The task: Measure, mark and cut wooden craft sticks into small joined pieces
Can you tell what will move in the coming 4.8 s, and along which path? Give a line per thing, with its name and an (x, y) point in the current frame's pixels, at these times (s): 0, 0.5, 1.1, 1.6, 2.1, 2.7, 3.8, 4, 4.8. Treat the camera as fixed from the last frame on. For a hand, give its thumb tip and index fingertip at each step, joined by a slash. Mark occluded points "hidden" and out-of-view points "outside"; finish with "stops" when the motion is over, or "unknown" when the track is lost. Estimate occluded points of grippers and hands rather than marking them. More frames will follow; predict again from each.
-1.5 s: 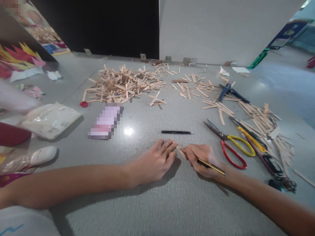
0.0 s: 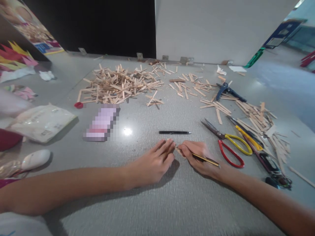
yellow and black pencil: (199, 157) (198, 160) (200, 163) (202, 163) (209, 154) (205, 148) (204, 150) (202, 151) (200, 150)
small wooden craft stick: (178, 150) (178, 150) (178, 151) (179, 151) (177, 149) (173, 140) (180, 149) stops
right hand: (181, 147)/(187, 159) (180, 150)/(181, 159) (182, 150)/(184, 162) (185, 150)/(187, 164) (195, 141)/(185, 151) (188, 138)/(186, 146) (185, 140)/(186, 153) (183, 142)/(184, 154) (181, 140)/(184, 155)

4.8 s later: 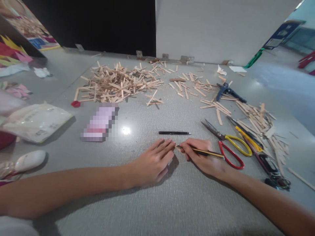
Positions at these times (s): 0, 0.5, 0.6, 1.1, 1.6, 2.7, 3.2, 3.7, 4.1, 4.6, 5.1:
yellow and black pencil: (200, 151) (199, 154) (200, 155) (200, 159) (201, 164) (202, 156) (200, 156) (199, 157) (199, 161) (203, 162) (201, 156)
left hand: (165, 164)/(175, 155) (168, 165)/(175, 154) (169, 165)/(174, 154) (169, 169)/(175, 152) (170, 166)/(175, 151) (170, 165)/(172, 155) (169, 167)/(172, 155) (170, 168)/(172, 158) (171, 174)/(173, 158) stops
right hand: (181, 141)/(184, 156) (180, 147)/(185, 158) (181, 146)/(186, 158) (183, 148)/(183, 159) (183, 152)/(185, 163) (186, 145)/(187, 159) (184, 145)/(186, 159) (183, 146)/(189, 159) (182, 149)/(183, 160) (185, 149)/(189, 162) (184, 146)/(187, 159)

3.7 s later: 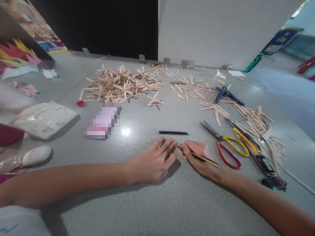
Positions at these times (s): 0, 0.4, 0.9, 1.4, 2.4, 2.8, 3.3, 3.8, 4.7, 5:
yellow and black pencil: (197, 156) (197, 160) (201, 161) (199, 156) (200, 156) (202, 160) (204, 161) (199, 169) (201, 164) (200, 161)
left hand: (169, 167)/(172, 157) (170, 173)/(172, 157) (169, 174)/(172, 157) (168, 174)/(172, 157) (168, 173)/(173, 155) (168, 173)/(172, 156) (166, 172)/(174, 158) (166, 150)/(170, 141) (168, 145)/(173, 140) (170, 144)/(172, 148)
right hand: (182, 145)/(188, 158) (181, 148)/(182, 159) (183, 147)/(187, 161) (183, 145)/(186, 158) (182, 147)/(188, 159) (182, 149)/(191, 161) (187, 150)/(187, 162) (183, 165)/(178, 157) (183, 166)/(174, 154) (181, 160)/(179, 153)

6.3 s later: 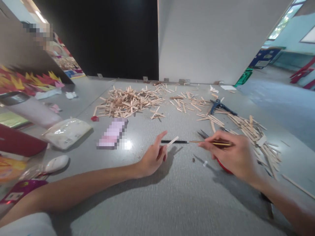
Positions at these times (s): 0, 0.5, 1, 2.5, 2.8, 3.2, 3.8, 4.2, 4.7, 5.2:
yellow and black pencil: (211, 143) (208, 142) (206, 148) (186, 153) (183, 155) (183, 155) (182, 160) (181, 158) (179, 156) (179, 156)
small wooden craft stick: (172, 142) (165, 143) (166, 150) (173, 150) (174, 154) (175, 154) (174, 157) (175, 157) (174, 154) (174, 152)
left hand: (169, 146)/(167, 133) (169, 145)/(163, 131) (169, 149)/(168, 141) (171, 154)/(177, 144) (170, 157)/(174, 142) (170, 154)/(173, 149) (168, 155)/(174, 150) (169, 157)/(176, 151) (170, 155)/(178, 143) (169, 156)/(178, 144)
right hand: (197, 142)/(203, 149) (200, 143)/(203, 147) (206, 149)/(207, 155) (197, 151)/(184, 150) (197, 153)/(183, 153) (197, 154)/(183, 154) (193, 161)/(187, 163) (193, 161)/(186, 163) (188, 156)/(185, 156) (190, 154)/(186, 154)

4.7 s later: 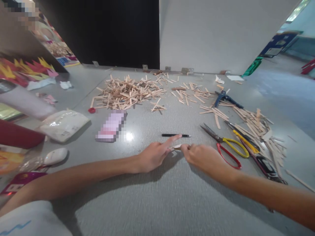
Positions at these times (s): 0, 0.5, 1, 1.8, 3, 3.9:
yellow and black pencil: (180, 149) (180, 149) (183, 146) (183, 142) (181, 149) (179, 148)
small wooden craft stick: (176, 147) (176, 145) (177, 143) (174, 138) (176, 146) (174, 144)
left hand: (171, 148)/(179, 136) (170, 149)/(180, 137) (168, 149)/(181, 139) (171, 144)/(171, 129) (171, 149)/(161, 159) (173, 147)/(161, 160)
right hand: (189, 149)/(186, 149) (191, 147)/(187, 147) (187, 144)/(183, 143) (191, 143)/(186, 142) (192, 149)/(188, 153) (194, 151)/(187, 153)

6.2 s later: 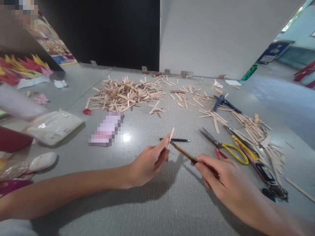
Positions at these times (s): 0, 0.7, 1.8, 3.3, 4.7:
yellow and black pencil: (193, 159) hidden (186, 157) (200, 167) (186, 162)
small wooden craft stick: (170, 138) (171, 142) (175, 143) (176, 141) (178, 147)
left hand: (167, 153)/(172, 131) (172, 152)/(176, 136) (170, 159)/(179, 138) (170, 153)/(180, 134) (166, 167)/(181, 145)

